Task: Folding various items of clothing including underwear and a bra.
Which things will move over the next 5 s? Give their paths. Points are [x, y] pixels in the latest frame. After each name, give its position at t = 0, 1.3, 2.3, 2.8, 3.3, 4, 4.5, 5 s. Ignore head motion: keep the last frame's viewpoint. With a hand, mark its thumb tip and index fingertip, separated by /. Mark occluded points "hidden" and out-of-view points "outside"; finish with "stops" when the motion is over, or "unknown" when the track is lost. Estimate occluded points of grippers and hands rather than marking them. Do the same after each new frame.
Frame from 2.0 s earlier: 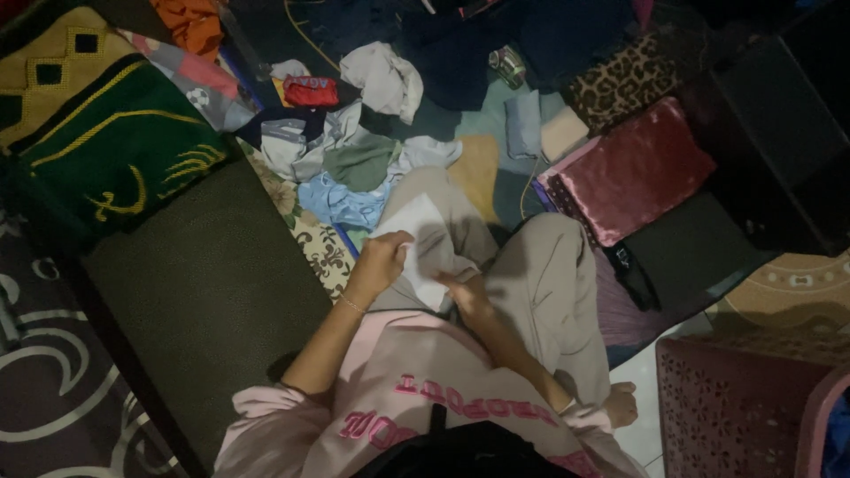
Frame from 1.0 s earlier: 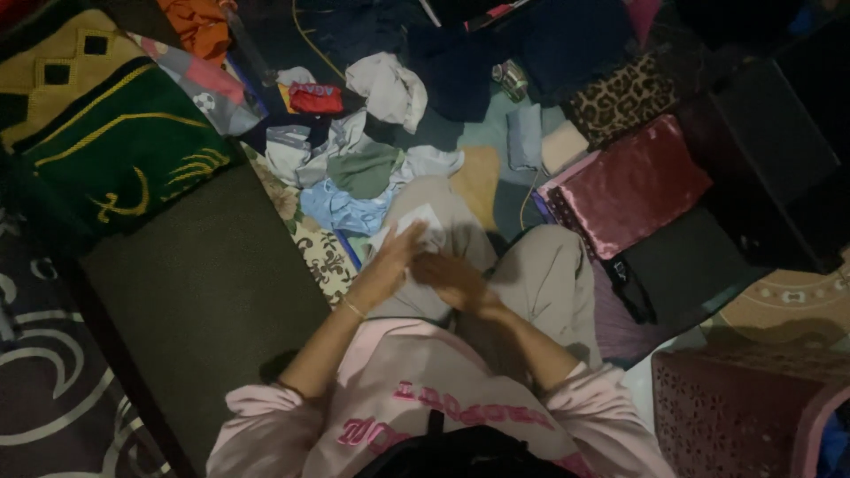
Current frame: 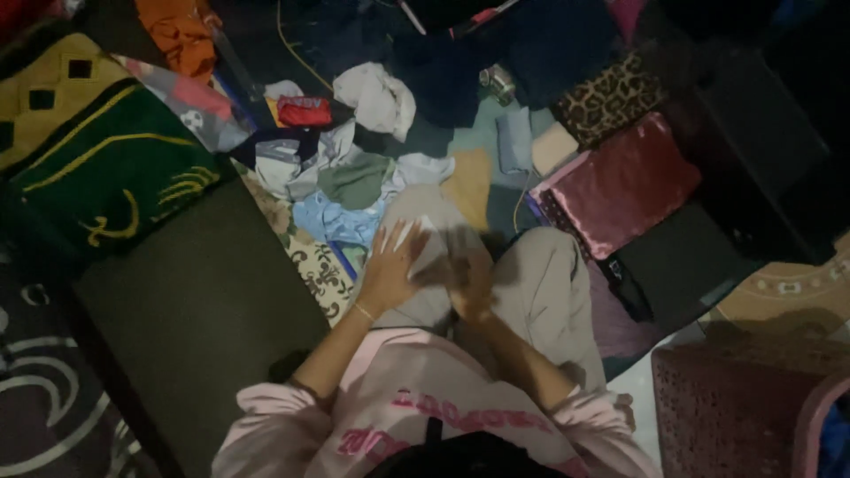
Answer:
white underwear: [402, 239] [540, 130] stops
pale blue-white underwear with wide waistband: [420, 170] [452, 205] [431, 228] [445, 202] [444, 189] [495, 175] [540, 161] [439, 259]
left hand: [422, 274]/[426, 229] [456, 177]/[448, 167] [416, 168]/[422, 137] [356, 173]/[361, 120] [310, 143]/[320, 139] [365, 116]/[355, 94] [431, 47]/[440, 40] [373, 259]/[407, 223]
right hand: [432, 262]/[436, 250] [474, 204]/[488, 158] [447, 201]/[446, 177] [542, 165]/[542, 146] [601, 196]/[587, 173] [667, 221]/[663, 218] [604, 276]/[616, 267] [405, 351]/[399, 336]

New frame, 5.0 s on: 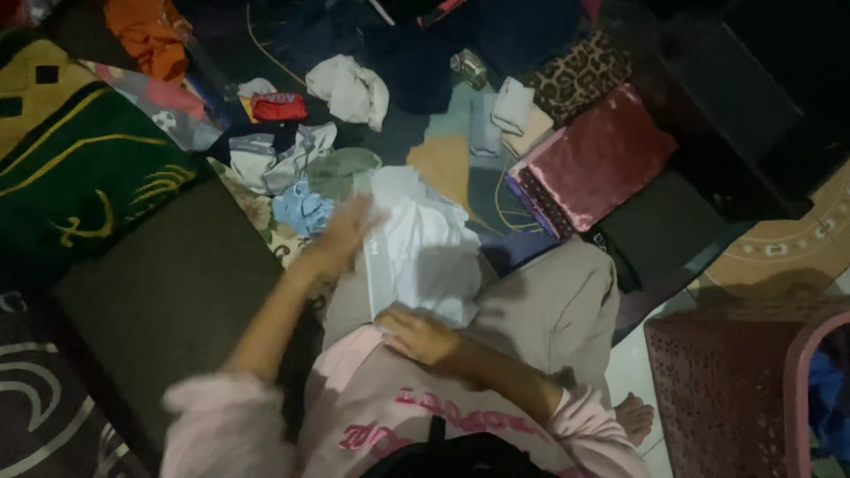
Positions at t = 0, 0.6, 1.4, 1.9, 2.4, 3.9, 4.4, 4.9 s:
pale blue-white underwear with wide waistband: [418, 246] [399, 229] [398, 233] [415, 225] [409, 228] [398, 237] stops
left hand: [352, 251]/[383, 212] [369, 269]/[371, 263] [352, 197]/[360, 204] [351, 228]/[368, 210] [376, 229]/[358, 206] [384, 257]/[371, 227] [366, 239]/[363, 231] [365, 249]/[365, 234]
right hand: [389, 341]/[381, 326] [467, 258]/[465, 253] [433, 189]/[434, 195] [456, 194]/[451, 181] [423, 222]/[416, 212] [419, 248]/[423, 234] stops

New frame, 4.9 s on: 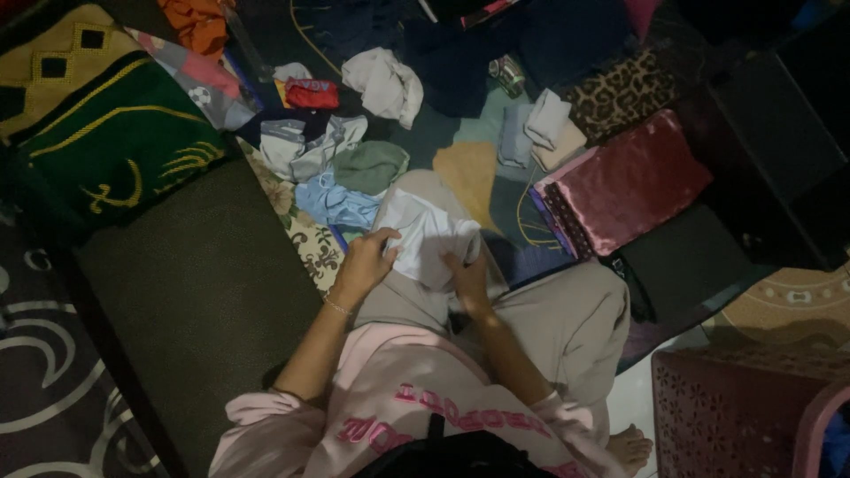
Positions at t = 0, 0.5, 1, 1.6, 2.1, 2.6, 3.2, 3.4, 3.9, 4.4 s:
pale blue-white underwear with wide waistband: [426, 239] [427, 239] [412, 232] [402, 227] [405, 225] [404, 229] [410, 223] [415, 221] stops
left hand: [395, 249]/[397, 234] [387, 239]/[394, 231] [399, 259]/[405, 227] [397, 251]/[405, 221] [410, 258]/[420, 237] [393, 267]/[420, 246] [386, 233]/[380, 216] [388, 229]/[382, 210] [392, 230]/[391, 206] [393, 225]/[410, 205]
right hand: [445, 253]/[452, 236] [445, 253]/[450, 235] [412, 240]/[412, 233] [416, 265]/[401, 249] [417, 261]/[420, 249] [432, 240]/[422, 221] [437, 231]/[441, 217] [444, 227]/[445, 215] [451, 232]/[451, 216] [442, 245]/[421, 222]

